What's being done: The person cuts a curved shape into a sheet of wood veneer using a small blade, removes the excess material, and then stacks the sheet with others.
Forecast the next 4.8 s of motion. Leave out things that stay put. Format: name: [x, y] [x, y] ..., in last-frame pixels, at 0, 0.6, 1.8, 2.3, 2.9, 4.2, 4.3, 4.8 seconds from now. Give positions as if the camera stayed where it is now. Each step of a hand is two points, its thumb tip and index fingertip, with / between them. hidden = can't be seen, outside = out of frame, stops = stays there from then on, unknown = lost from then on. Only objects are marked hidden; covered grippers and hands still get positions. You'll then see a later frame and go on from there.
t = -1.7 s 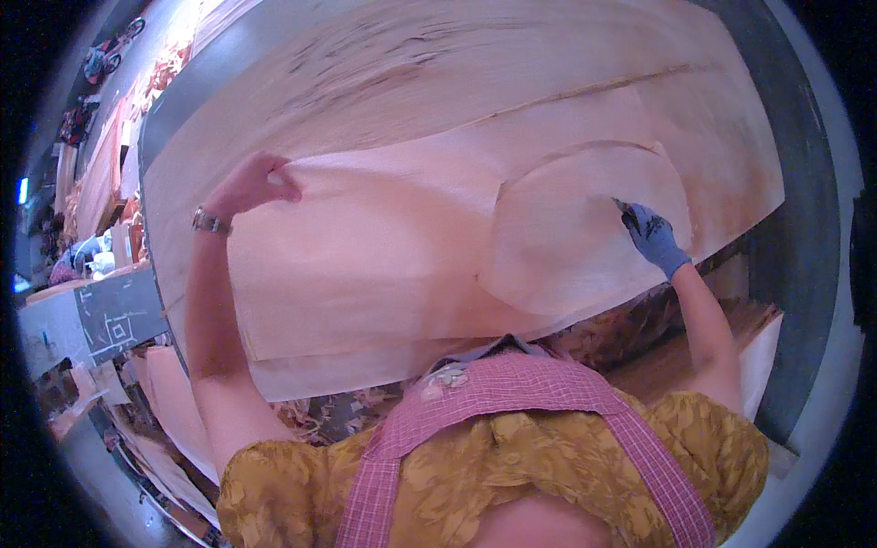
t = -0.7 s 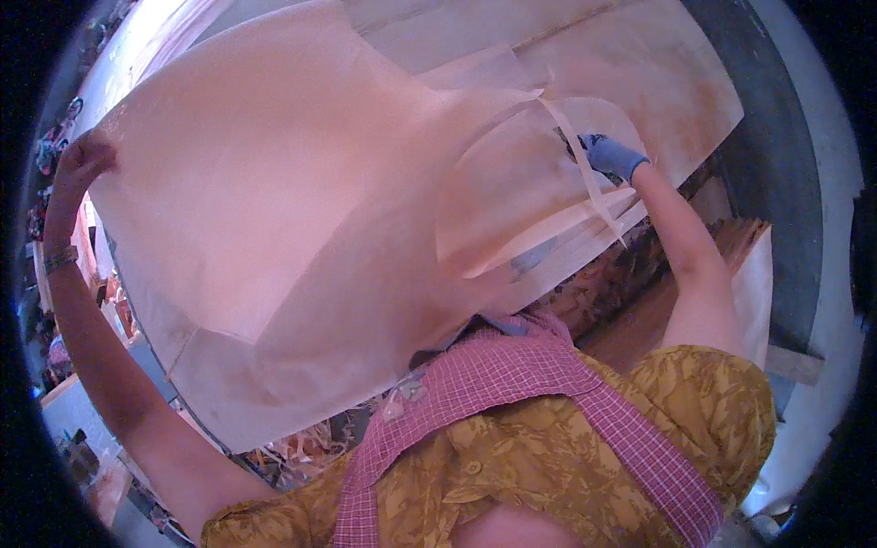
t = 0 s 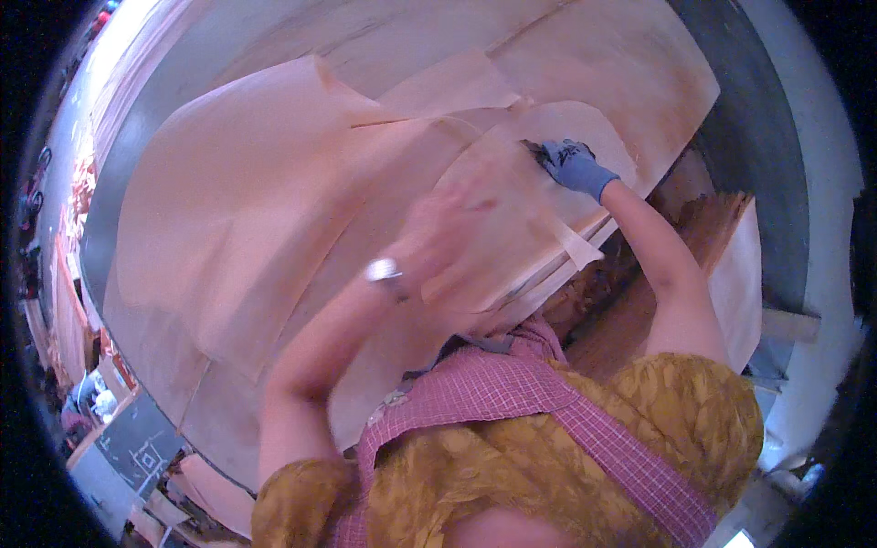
small dark-handled knife: [534, 149] [533, 148] [337, 18] outside outside outside outside [359, 7]
thin wood veneer sheet: [267, 205] [276, 208] [261, 201] [273, 183] [276, 142] [284, 129] [304, 140] [291, 139]
narrow veneer strip: [565, 233] [455, 78] hidden [400, 27] [531, 88] [540, 79] [548, 94] hidden
left hand: [460, 219]/[482, 197] [431, 72]/[424, 50] [190, 225]/[168, 208] [182, 195]/[180, 196] [174, 130]/[175, 129] [186, 119]/[184, 118] stops
right hand: [548, 162]/[551, 154] [539, 158]/[543, 152] [343, 16]/[337, 7] outside [471, 7]/outside outside outside [368, 8]/outside

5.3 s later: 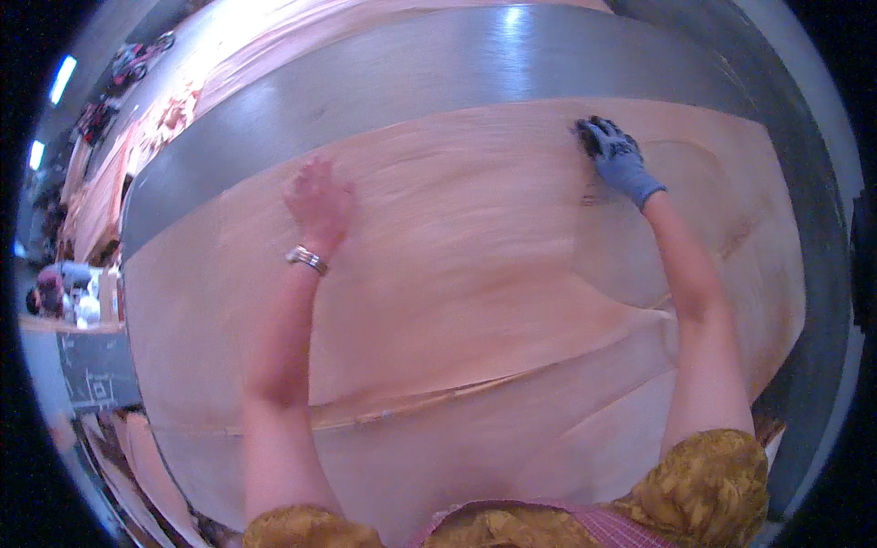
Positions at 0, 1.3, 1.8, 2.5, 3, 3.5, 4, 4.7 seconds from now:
small dark-handled knife: [584, 136] [590, 128] [529, 140] [260, 191] [317, 147] [262, 203] [267, 221] [261, 245]
thin wood veneer sheet: [445, 253] [401, 260] [380, 256] [334, 291] stops
left hand: [347, 185]/[330, 164] [383, 217]/[342, 193] [269, 236]/[242, 220] [242, 218]/[236, 206] [243, 220]/[241, 211] [244, 221]/[243, 207] [248, 223]/[244, 208] [257, 235]/[258, 213]
right hand: [597, 145]/[586, 123] [597, 129]/[587, 111] [527, 142]/[515, 124] [265, 185]/[268, 177] [321, 138]/[325, 128] [268, 210]/[275, 199] [273, 227]/[281, 219] [265, 270]/[272, 251]

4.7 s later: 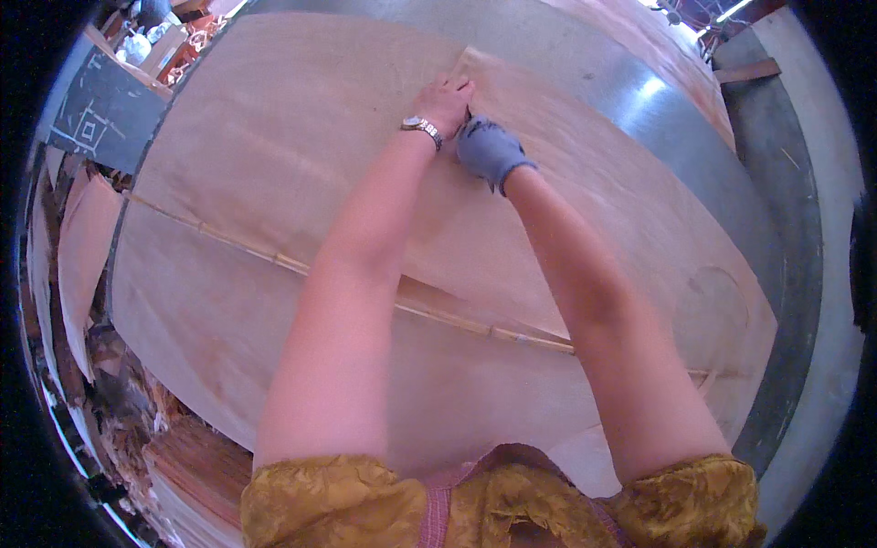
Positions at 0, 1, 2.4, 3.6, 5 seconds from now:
small dark-handled knife: [470, 116] [510, 268] [640, 298] [708, 243] [697, 388]
thin wood veneer sheet: [521, 233] [568, 231] [583, 241] stops
narrow veneer strip: [707, 384] [711, 418] [701, 400] [701, 400] [651, 430]
left hand: [456, 104]/[470, 88] [498, 202]/[490, 169] [631, 282]/[642, 246] [639, 271]/[649, 238] [643, 262]/[646, 229]
right hand: [459, 139]/[468, 129] [526, 294]/[530, 281] [651, 301]/[649, 296] [720, 246]/[714, 241] [694, 400]/[694, 393]

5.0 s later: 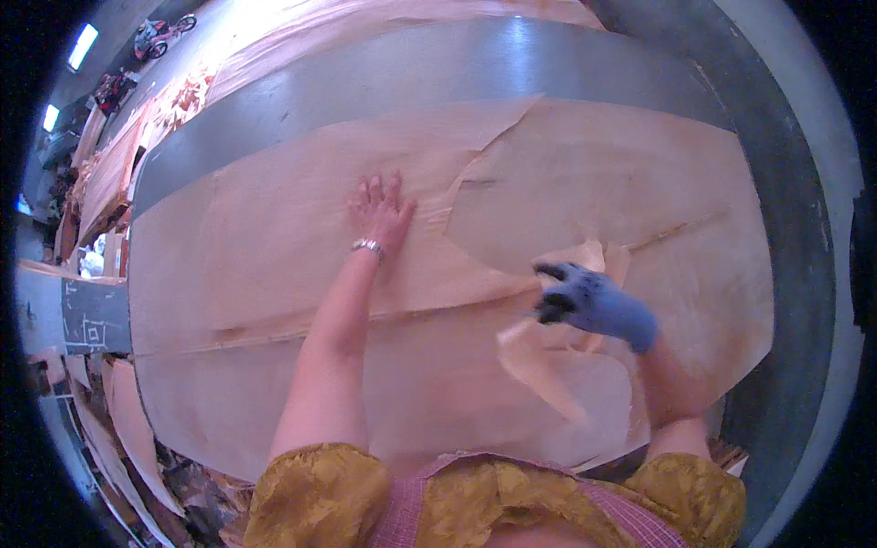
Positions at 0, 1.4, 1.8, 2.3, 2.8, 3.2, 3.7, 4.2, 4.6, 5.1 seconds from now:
small dark-handled knife: [551, 290] [330, 247] [363, 200] [361, 197] [363, 203] [364, 207] [366, 212] [360, 208] [365, 175] [378, 150]
thin wood veneer sheet: [370, 219] [309, 200] [343, 185] [369, 204] [377, 213] [368, 216] [330, 208] [337, 204] [340, 203] [345, 203]
veneer offcut with curved cutout: hidden [313, 346] [226, 325] [346, 372] [356, 372] stops
left hand: [415, 202]/[399, 174] [234, 312]/[236, 313] [149, 326]/[153, 326] [160, 479]/[154, 479] [266, 362]/[220, 317] [314, 278]/[304, 237] [277, 170]/[277, 161] [320, 202]/[302, 180] [295, 190]/[276, 169] [294, 190]/[281, 169]
right hand: [553, 308]/[550, 298] [333, 257]/[331, 244] [365, 205]/[368, 189] [374, 204]/[371, 183] [384, 212]/[385, 195] [383, 215]/[381, 198] [373, 216]/[375, 195] [373, 206]/[369, 191] [371, 178]/[370, 171] [392, 145]/[390, 137]

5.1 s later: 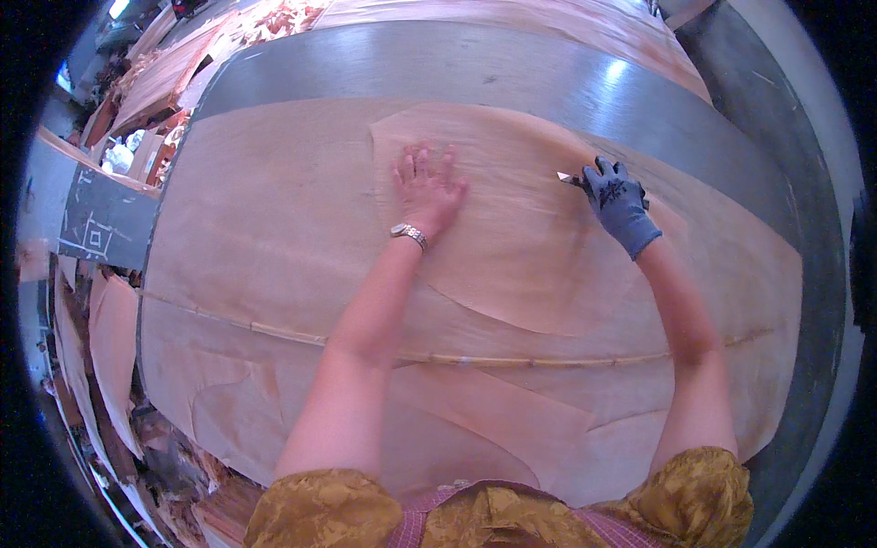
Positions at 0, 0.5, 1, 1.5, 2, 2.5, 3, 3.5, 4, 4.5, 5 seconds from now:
small dark-handled knife: [574, 181] [605, 173] [524, 137] [417, 118] [417, 114] [600, 263] [521, 499] [348, 535] [195, 446] hidden hidden
thin wood veneer sheet: [514, 219] [522, 212] [516, 218] [524, 225] [525, 190] stops
white paper tape strip: hidden hidden hidden hidden hidden hidden hidden hidden [43, 273] [42, 291] [67, 348]
left hand: [462, 180]/[451, 148] [461, 184]/[451, 150] [466, 175]/[444, 145] [459, 164]/[440, 146] [456, 158]/[435, 132] [444, 163]/[431, 138] [334, 407]/[277, 375] [250, 369]/[239, 339] [100, 378]/[100, 363] unknown
right hand: [593, 185]/[592, 174] [622, 175]/[618, 157] [528, 147]/[531, 139] [427, 117]/[424, 109] [428, 112]/[421, 107] [598, 268]/[596, 266] [512, 502]/[516, 502] [342, 533]/[347, 533] [193, 446]/[195, 445] unknown

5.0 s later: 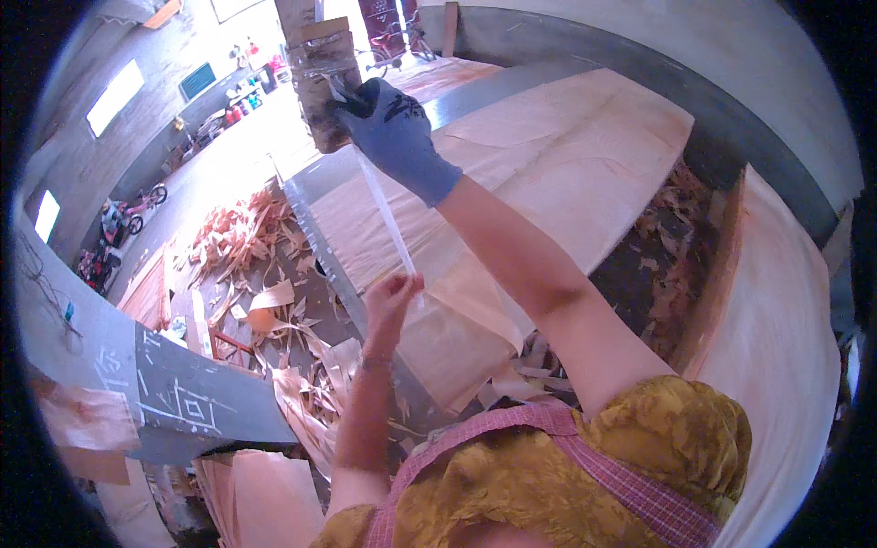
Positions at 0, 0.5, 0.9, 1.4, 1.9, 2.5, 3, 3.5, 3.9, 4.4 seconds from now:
small dark-handled knife: [354, 100] [324, 113] [407, 246] [482, 253] [673, 210] [648, 200] [640, 203] [665, 202] [675, 195] [677, 186]
white paper tape strip: [386, 212] [339, 288] [399, 317] [416, 213] [642, 264] [621, 197] [620, 197] [648, 197] [663, 191] [666, 183]
left hand: [414, 281]/[417, 286] [399, 429]/[403, 429] [374, 431]/[378, 433] [455, 207]/[466, 199] [640, 192]/[640, 206] [603, 176]/[599, 180] [615, 193]/[611, 183] [648, 192]/[644, 179] [661, 193]/[656, 182] [663, 179]/[659, 174]
right hand: [336, 112]/[356, 100] [315, 121]/[312, 127] [381, 255]/[379, 259] [478, 269]/[481, 248] [656, 212]/[652, 197] [644, 206]/[640, 206] [639, 204]/[636, 206] [662, 204]/[659, 205] [673, 196]/[670, 193] [673, 186]/[670, 186]

